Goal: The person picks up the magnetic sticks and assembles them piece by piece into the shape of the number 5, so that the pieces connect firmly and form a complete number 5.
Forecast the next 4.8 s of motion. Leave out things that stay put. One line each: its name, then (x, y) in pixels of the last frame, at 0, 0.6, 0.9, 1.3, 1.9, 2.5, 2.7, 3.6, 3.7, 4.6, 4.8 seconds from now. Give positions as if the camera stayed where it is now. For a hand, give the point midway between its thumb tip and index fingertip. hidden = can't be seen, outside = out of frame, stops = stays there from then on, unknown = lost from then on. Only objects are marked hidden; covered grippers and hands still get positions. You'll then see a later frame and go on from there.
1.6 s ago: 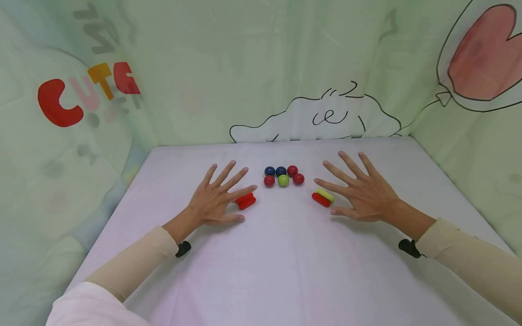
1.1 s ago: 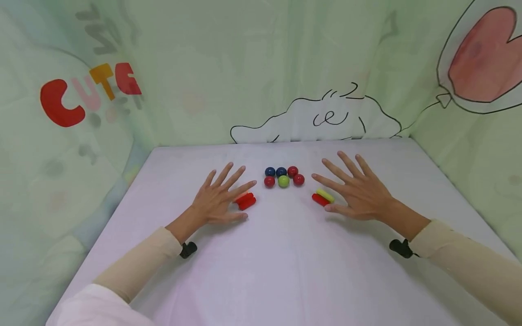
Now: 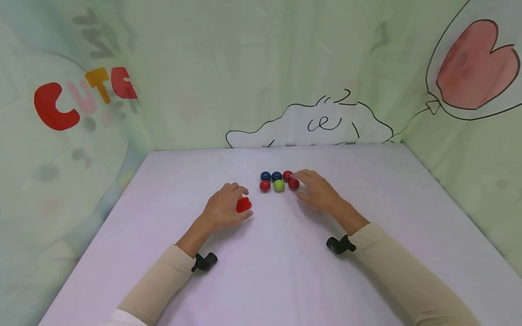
red magnetic ball: (294, 184) (293, 184) (293, 186) (294, 187) (288, 192) (286, 203) (287, 205) (287, 210) stops
red magnetic stick: (245, 207) (244, 207) (246, 208) (248, 208) (249, 207) (257, 209) (258, 208) (268, 210) (269, 210) (275, 210) (275, 209)
left hand: (261, 203) (255, 210) (256, 212) (258, 211) (261, 209) (269, 211) (270, 211) (282, 213) stops
right hand: (306, 184) (302, 184) (302, 185) (302, 187) (298, 192) (295, 202) (295, 206) stops

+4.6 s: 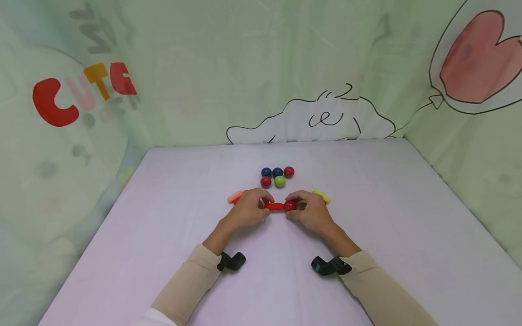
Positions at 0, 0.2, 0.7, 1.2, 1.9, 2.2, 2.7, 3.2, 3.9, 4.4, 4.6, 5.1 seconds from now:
red magnetic ball: (266, 182) (266, 182) (266, 182) (266, 182) (267, 181) (266, 182) (265, 185) (263, 186) (260, 200) stops
left hand: (284, 207) (283, 206) (280, 205) (278, 193) (279, 181) (279, 183) (278, 185) (277, 186) (275, 201) stops

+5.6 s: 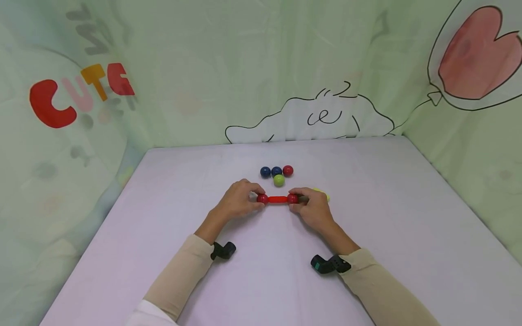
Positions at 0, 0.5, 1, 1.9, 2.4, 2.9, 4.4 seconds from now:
red magnetic stick: hidden (247, 196) (242, 196) (247, 202) (255, 206) (261, 210) (264, 208)
left hand: (276, 200) (269, 197) (259, 196) (260, 204) (269, 200) (276, 195) (276, 193)
right hand: (301, 198) (302, 198) (301, 198) (302, 193) (302, 193) (302, 193) (301, 180)

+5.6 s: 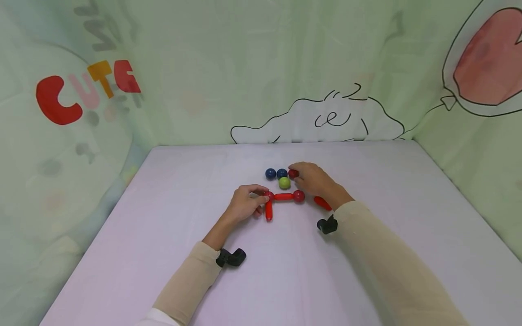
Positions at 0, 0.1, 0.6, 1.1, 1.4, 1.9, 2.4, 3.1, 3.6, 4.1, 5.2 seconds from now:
red magnetic ball: (294, 174) (295, 174) (300, 176) (302, 173) (302, 172) (296, 181) (291, 193) (278, 209) (270, 220) stops
right hand: (304, 174) (305, 174) (308, 177) (310, 173) (310, 172) (305, 179) (299, 191) (287, 208) (280, 220) stops

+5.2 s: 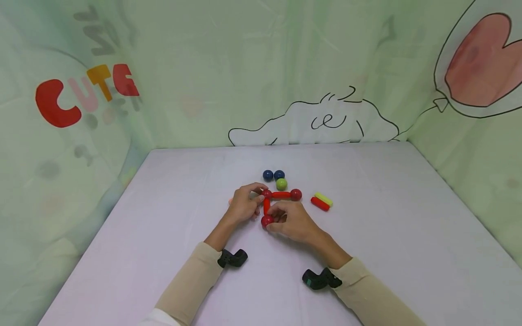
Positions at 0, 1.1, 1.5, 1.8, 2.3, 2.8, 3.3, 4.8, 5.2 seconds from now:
red magnetic stick: (321, 204) (316, 201) (315, 200) (315, 203) (313, 207) (306, 201) (297, 204) (283, 218) (284, 219)
left hand: (278, 193) (283, 206) stops
right hand: (279, 221) (321, 196) (327, 202) (328, 205) (327, 209) (318, 202) (307, 205) (298, 210) (304, 197)

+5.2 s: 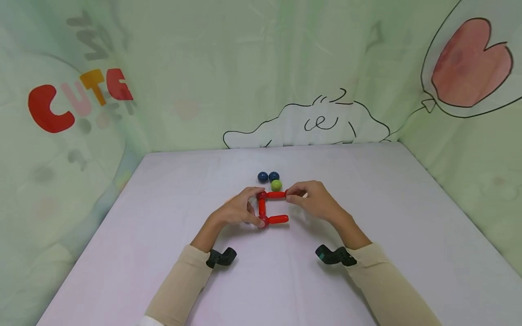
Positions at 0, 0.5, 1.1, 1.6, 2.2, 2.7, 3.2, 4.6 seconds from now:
dark blue magnetic ball: (274, 177) (274, 177) (274, 177) (276, 177) (284, 177) (289, 177) (292, 177) (296, 204)
right hand: (298, 197) (300, 185) (289, 174) (289, 180) (295, 181) (297, 180) (299, 178) (304, 204)

